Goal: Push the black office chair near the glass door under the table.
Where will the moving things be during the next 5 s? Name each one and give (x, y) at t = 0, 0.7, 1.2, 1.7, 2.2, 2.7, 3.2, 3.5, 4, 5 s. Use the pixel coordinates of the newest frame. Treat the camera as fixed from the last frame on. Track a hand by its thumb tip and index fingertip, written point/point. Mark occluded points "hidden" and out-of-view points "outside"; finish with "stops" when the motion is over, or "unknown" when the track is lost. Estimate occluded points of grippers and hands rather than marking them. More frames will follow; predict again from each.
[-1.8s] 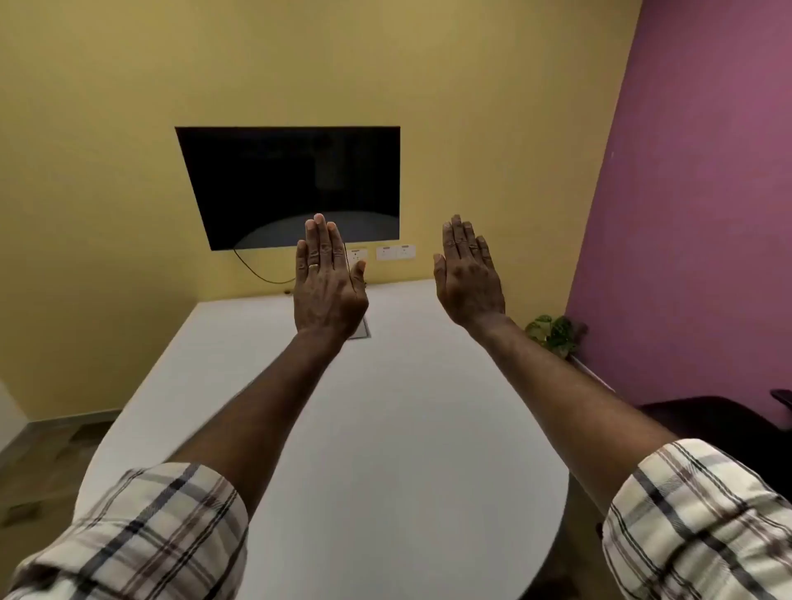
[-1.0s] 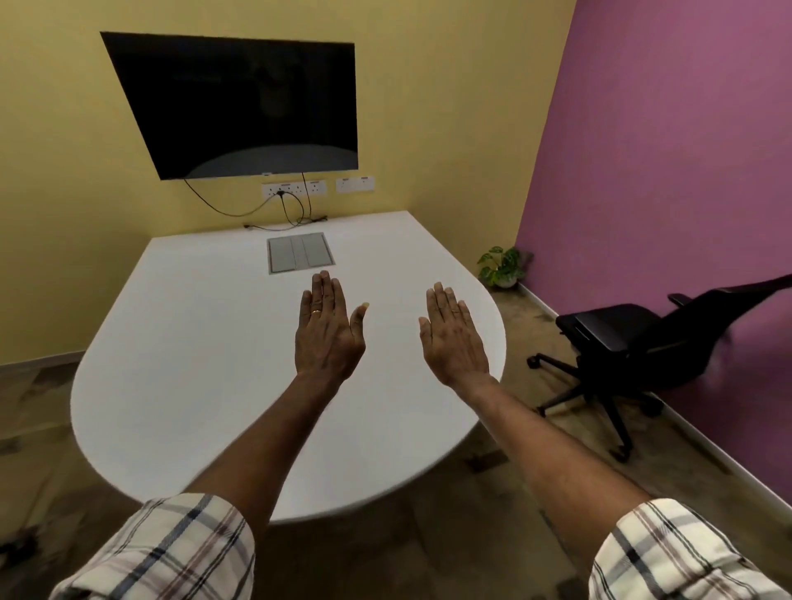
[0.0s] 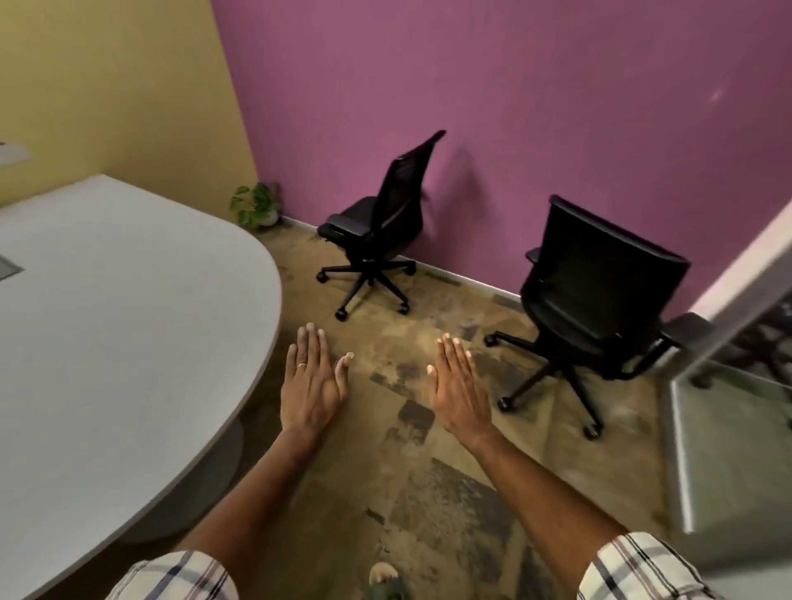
black office chair with handle-top backrest: (594, 303) (594, 303) (594, 303) (594, 303) (594, 303) (594, 303) (594, 303) (600, 319) (592, 324) (563, 360)
left hand: (345, 356)/(319, 330) (535, 395)/(512, 358) (653, 349)/(629, 312) (671, 288)/(649, 261) (650, 224)/(638, 204) (647, 212)/(631, 192) (623, 200)/(606, 189) (621, 217)/(622, 212) (612, 228)/(611, 221) (606, 286)/(588, 273)
right hand: (433, 368)/(443, 341) (620, 441)/(636, 422) (750, 397)/(760, 382) (763, 326)/(780, 314) (731, 252)/(755, 247) (696, 235)/(718, 232) (684, 244)/(693, 246) (689, 256)/(700, 257) (679, 263)/(689, 262) (715, 313)/(699, 302)

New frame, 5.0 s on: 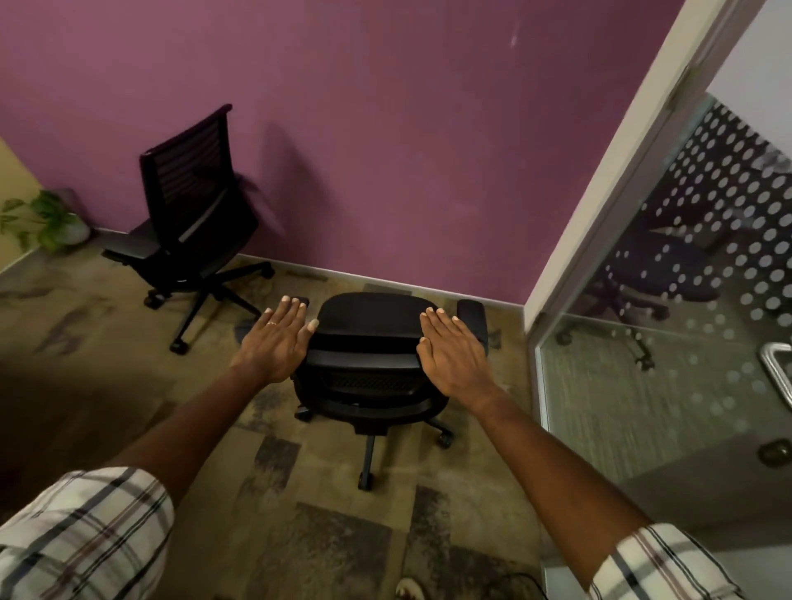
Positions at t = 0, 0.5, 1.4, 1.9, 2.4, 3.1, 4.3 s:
black office chair with handle-top backrest: (369, 367) (351, 403) (304, 420) (270, 408) (198, 417) (99, 418) outside
left hand: (309, 324)/(299, 303) (282, 403)/(259, 369) (273, 426)/(233, 404) (223, 405)/(178, 395) (117, 400)/(67, 400) outside outside
right hand: (425, 339)/(427, 313) (417, 382)/(408, 355) (368, 334)/(341, 323) (310, 311)/(283, 308) (213, 305)/(186, 306) (72, 295)/(46, 303) outside

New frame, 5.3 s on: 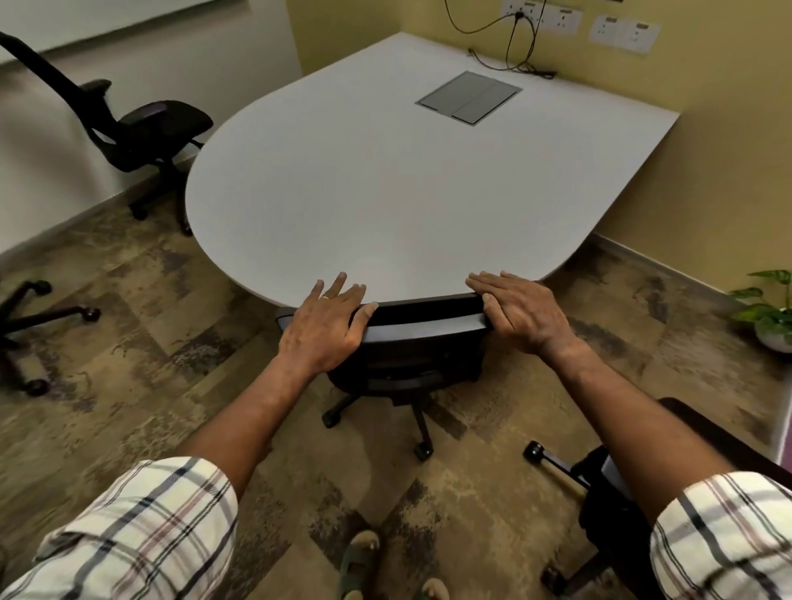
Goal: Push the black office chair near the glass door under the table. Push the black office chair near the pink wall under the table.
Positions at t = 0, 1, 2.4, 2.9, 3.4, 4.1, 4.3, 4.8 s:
black office chair with slatted mesh backrest: (656, 482) (656, 482) (656, 482) (656, 482) (656, 482) (656, 482) outside outside
left hand: (370, 308)/(361, 287) (375, 355)/(356, 311) outside unknown
right hand: (485, 294)/(473, 282) (521, 372)/(518, 330) outside unknown

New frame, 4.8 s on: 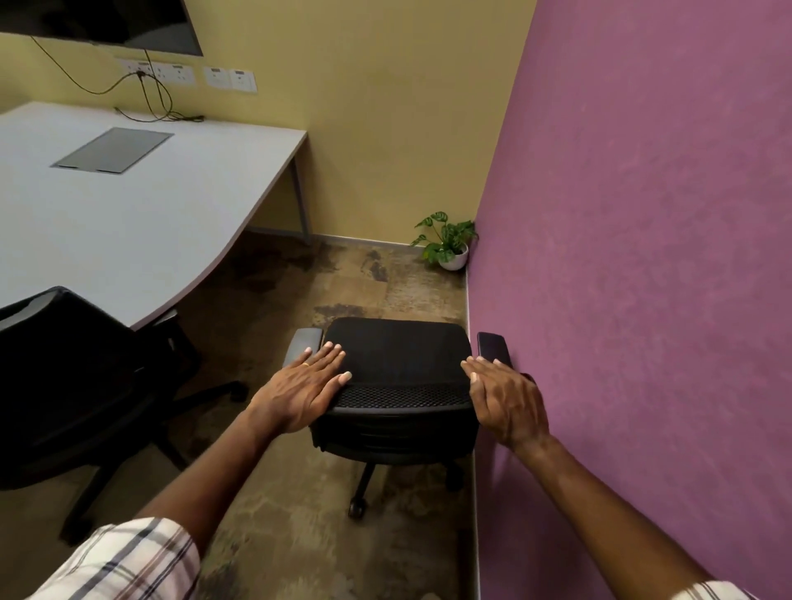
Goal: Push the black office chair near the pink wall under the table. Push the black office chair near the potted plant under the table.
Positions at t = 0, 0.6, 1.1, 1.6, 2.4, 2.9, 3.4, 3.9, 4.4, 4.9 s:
black office chair with slatted mesh backrest: (398, 396) (391, 340) (373, 302) (343, 273) (304, 220) (271, 203) (265, 197) (267, 184) (273, 177) (273, 177)
left hand: (343, 374)/(343, 348) (362, 292)/(347, 277) (346, 242)/(330, 234) (327, 203)/(307, 207) (293, 154)/(272, 163) (263, 138)/(239, 152) (265, 132)/(243, 146) (261, 127)/(237, 135) (274, 150)/(244, 165) (284, 203)/(244, 232)
right hand: (477, 375)/(466, 362) (463, 276)/(452, 269) (428, 222)/(418, 220) (388, 184)/(377, 187) (325, 132)/(314, 136) (287, 114)/(278, 121) (283, 110)/(273, 117) (285, 106)/(273, 109) (279, 125)/(256, 127) (275, 186)/(249, 200)

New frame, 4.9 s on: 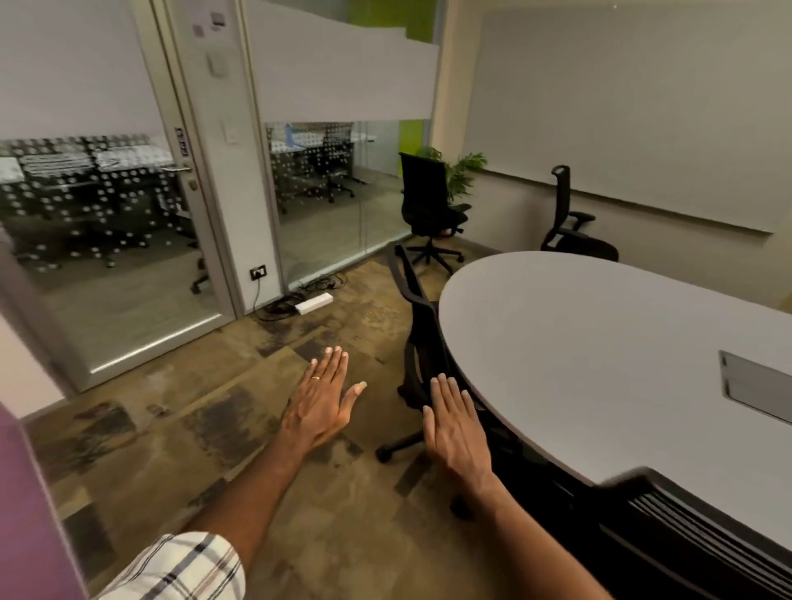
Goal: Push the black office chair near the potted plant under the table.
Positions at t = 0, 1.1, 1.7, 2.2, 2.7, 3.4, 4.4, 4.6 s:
black office chair with armrests: (428, 198) (428, 198) (428, 198) (428, 198) (428, 198) (428, 198) (428, 198) (409, 202)
left hand: (360, 384)/(343, 352) (253, 260)/(241, 246) (267, 200)/(268, 198) (302, 185)/(301, 183) (327, 177)/(326, 177) (348, 162)/(348, 161) (388, 146)/(387, 145) (391, 147)/(390, 151)
right hand: (428, 405)/(435, 391) (290, 261)/(299, 252) (299, 211)/(313, 210) (328, 194)/(338, 192) (348, 183)/(357, 182) (366, 164)/(375, 164) (404, 150)/(410, 149) (406, 154)/(412, 156)

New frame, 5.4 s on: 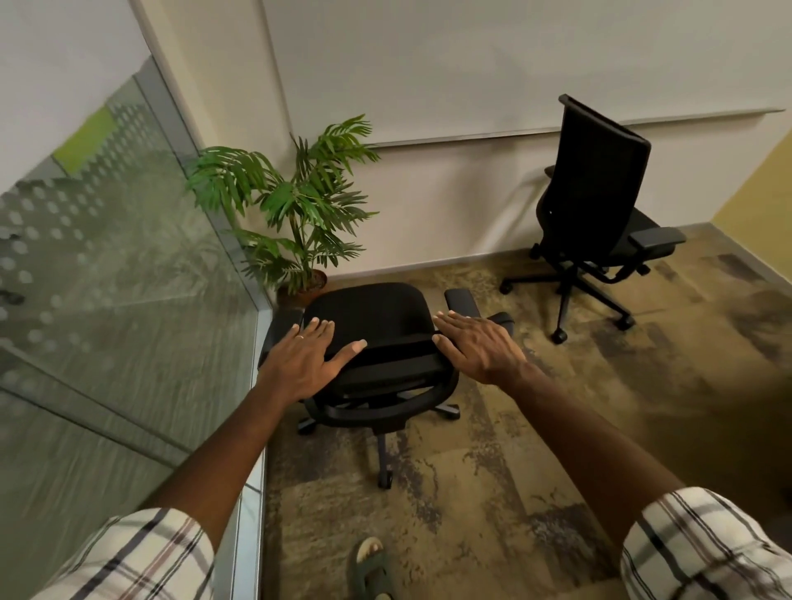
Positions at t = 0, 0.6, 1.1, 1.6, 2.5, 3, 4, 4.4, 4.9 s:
black office chair with armrests: (381, 365) (401, 445) (404, 445) (430, 441) (554, 416) (641, 405) (780, 408) outside outside
left hand: (357, 346)/(327, 321) (371, 462)/(350, 409) (357, 454)/(351, 403) (379, 406)/(384, 361) (567, 333)/(562, 317) (690, 310)/(689, 304) outside outside outside
right hand: (437, 335)/(436, 315) (486, 461)/(478, 415) (481, 484)/(477, 433) (481, 488)/(498, 441) (632, 435)/(665, 421) (755, 406)/(791, 409) outside outside outside

